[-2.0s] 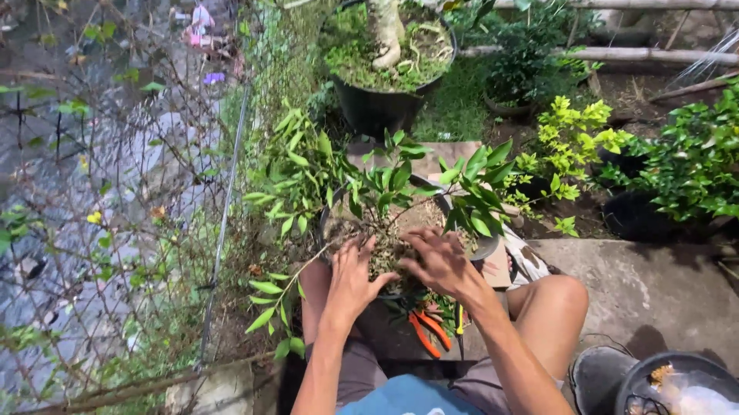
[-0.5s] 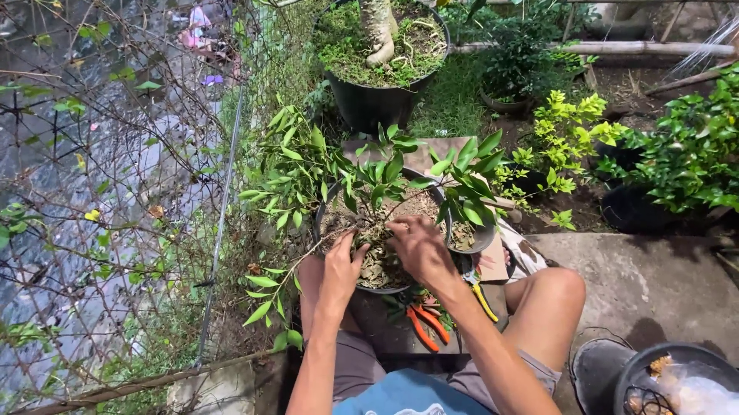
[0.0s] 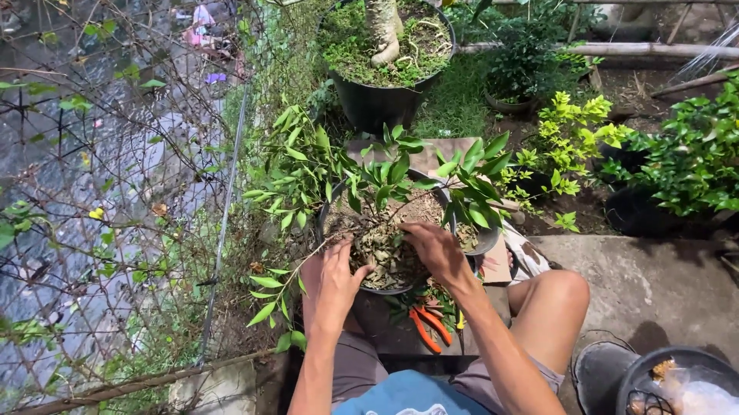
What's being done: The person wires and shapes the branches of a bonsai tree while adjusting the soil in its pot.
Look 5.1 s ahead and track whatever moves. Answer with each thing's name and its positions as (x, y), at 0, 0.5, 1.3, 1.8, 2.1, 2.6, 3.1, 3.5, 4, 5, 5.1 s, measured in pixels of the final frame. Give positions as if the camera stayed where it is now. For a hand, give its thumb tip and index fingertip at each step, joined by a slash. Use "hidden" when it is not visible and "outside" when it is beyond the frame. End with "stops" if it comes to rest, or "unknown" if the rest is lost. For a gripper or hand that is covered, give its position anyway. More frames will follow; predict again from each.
left hand: (374, 267)/(352, 239) (374, 255)/(362, 236) (380, 257)/(364, 238) (378, 276)/(361, 244) (376, 267)/(368, 240) (381, 260)/(373, 241) (373, 238)/(369, 241) (376, 238)/(369, 237) (370, 238)/(368, 239) stops
right hand: (407, 241)/(399, 229) (391, 247)/(383, 231) (384, 246)/(386, 241) (388, 245)/(389, 235) (387, 253)/(385, 239) (395, 241)/(393, 233) (400, 236)/(395, 234) (392, 241)/(390, 240) (403, 233)/(399, 227) stops

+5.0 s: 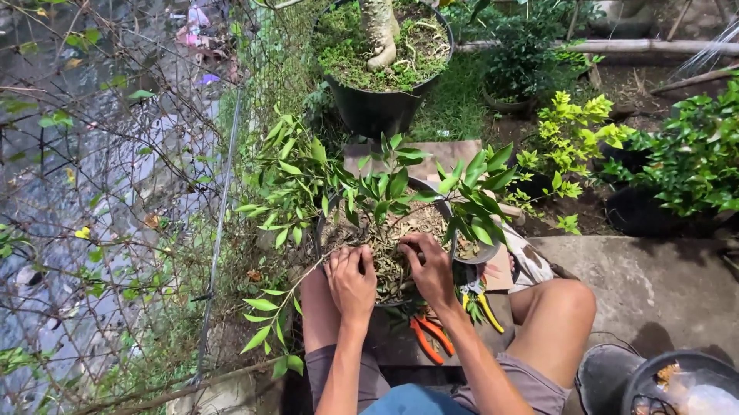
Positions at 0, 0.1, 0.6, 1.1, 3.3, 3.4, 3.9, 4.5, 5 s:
left hand: (367, 247)/(366, 252) (366, 246)/(366, 251) (366, 245)/(366, 251) (364, 247)/(364, 252) (350, 240)/(356, 240) (356, 244)/(354, 234) (383, 279)/(371, 248) (372, 263)/(372, 243) (382, 279)/(364, 249)
right hand: (400, 244)/(399, 238) (399, 244)/(398, 238) (426, 239)/(424, 242) (493, 235)/(491, 222) (412, 251)/(392, 227) (423, 227)/(390, 216) (402, 278)/(396, 248) (406, 252)/(395, 236) (420, 250)/(408, 230)

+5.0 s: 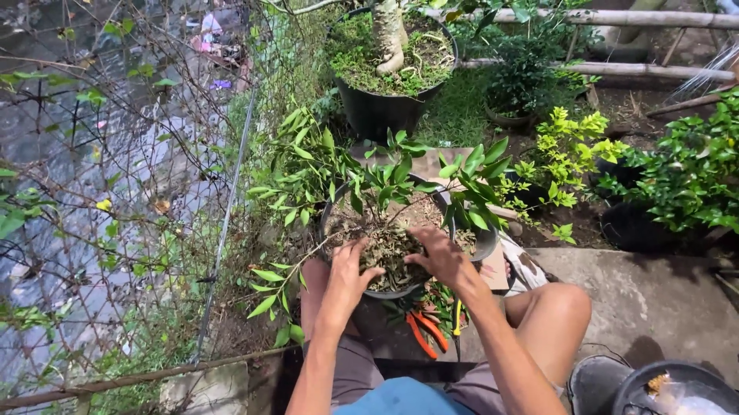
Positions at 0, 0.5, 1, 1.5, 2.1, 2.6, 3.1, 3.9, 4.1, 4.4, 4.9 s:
left hand: (383, 268)/(368, 240) (377, 259)/(371, 235) (380, 263)/(375, 239) (390, 265)/(377, 238) (374, 263)/(366, 240) (375, 261)/(362, 239) (378, 273)/(359, 244) (379, 277)/(364, 248) (377, 266)/(371, 245) (373, 257)/(375, 242) (391, 267)/(377, 239)
right hand: (421, 246)/(410, 226) (411, 239)/(406, 229) (389, 256)/(386, 241) (401, 244)/(395, 239) (383, 252)/(382, 242) (383, 250)/(387, 238) (395, 242)/(395, 235) (385, 254)/(383, 244) (400, 252)/(401, 236) (390, 257)/(387, 237) (398, 267)/(400, 236)

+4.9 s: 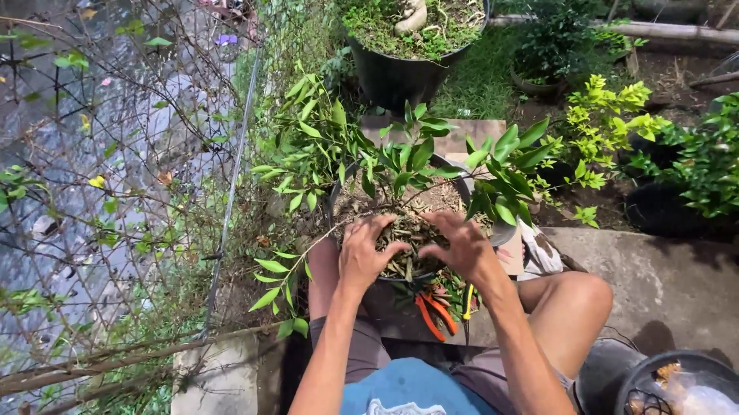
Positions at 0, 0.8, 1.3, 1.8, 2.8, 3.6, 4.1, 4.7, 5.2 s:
left hand: (410, 247)/(396, 216) (399, 237)/(395, 211) (390, 229)/(390, 212) (391, 231)/(388, 216) (387, 227)/(386, 221) (390, 225)/(378, 215) (391, 230)/(387, 217) (400, 229)/(401, 215) (408, 229)/(402, 219)
right hand: (417, 246)/(421, 213) (406, 239)/(412, 210) (416, 223)/(411, 211) (400, 230)/(401, 212) (402, 232)/(403, 223) (401, 227)/(403, 216) (404, 230)/(402, 216) (408, 222)/(407, 212) (427, 217)/(421, 208)

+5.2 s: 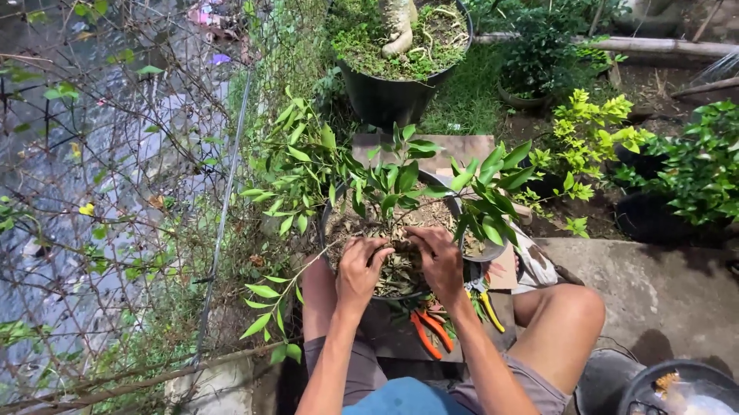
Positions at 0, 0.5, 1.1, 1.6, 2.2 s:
right hand: (412, 237)/(406, 228) (402, 244)/(397, 240) (402, 242)/(400, 236) (405, 239)/(401, 231) (434, 229)/(431, 217)

